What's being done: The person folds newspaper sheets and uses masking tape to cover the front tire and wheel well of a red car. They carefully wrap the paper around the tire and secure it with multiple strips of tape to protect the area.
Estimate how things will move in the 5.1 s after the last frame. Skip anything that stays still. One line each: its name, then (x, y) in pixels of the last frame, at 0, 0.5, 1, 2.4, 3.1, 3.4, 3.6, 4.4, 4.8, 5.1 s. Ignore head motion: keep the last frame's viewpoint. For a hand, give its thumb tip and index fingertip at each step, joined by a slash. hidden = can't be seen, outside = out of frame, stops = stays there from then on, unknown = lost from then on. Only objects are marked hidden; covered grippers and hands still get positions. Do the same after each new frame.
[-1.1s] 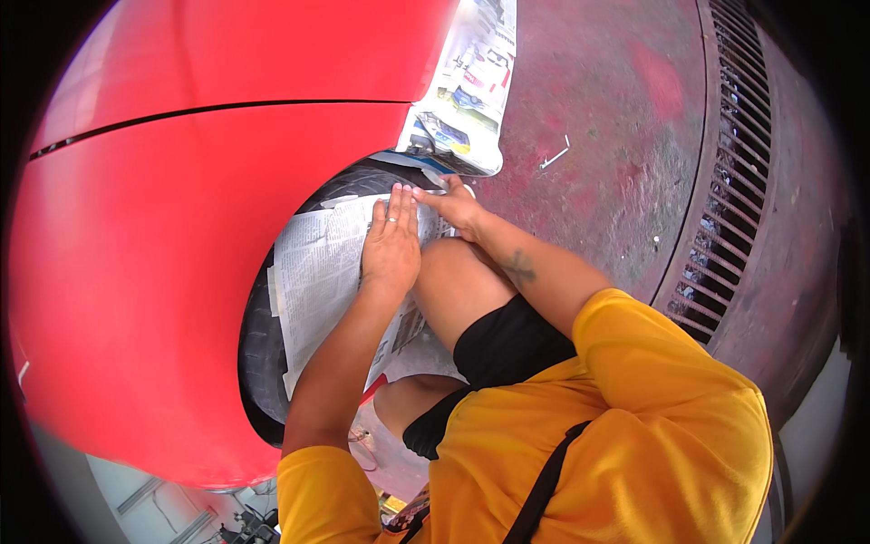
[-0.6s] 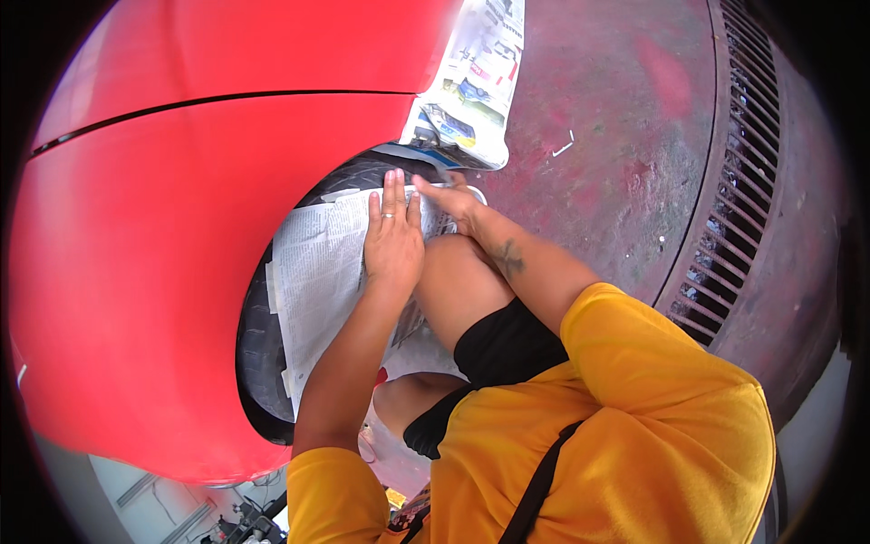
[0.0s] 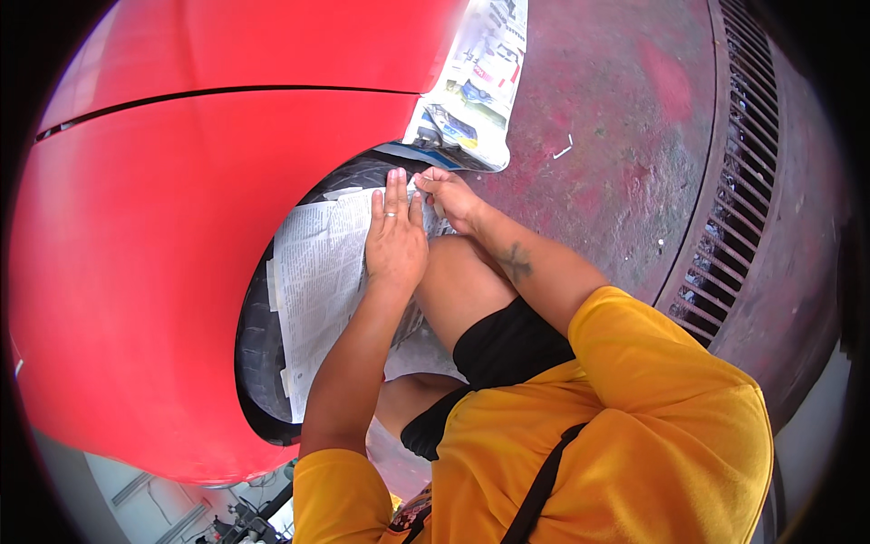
masking tape roll: (471, 192) (471, 188) (462, 186) (411, 324) (408, 313) (473, 166) (483, 204) (460, 195) (448, 204) (477, 195)
short strip of masking tape: hidden hidden hidden hidden (390, 340) (392, 277) (448, 266) (440, 182) (432, 183) (438, 188)
right hand: (412, 176)/(417, 186) (427, 182)/(429, 177) (415, 202)/(406, 174) (437, 358)/(404, 339) (412, 327)/(390, 299) (461, 150)/(459, 131) (454, 237)/(450, 226) (439, 173)/(444, 182) (427, 183)/(433, 190) (437, 184)/(450, 179)

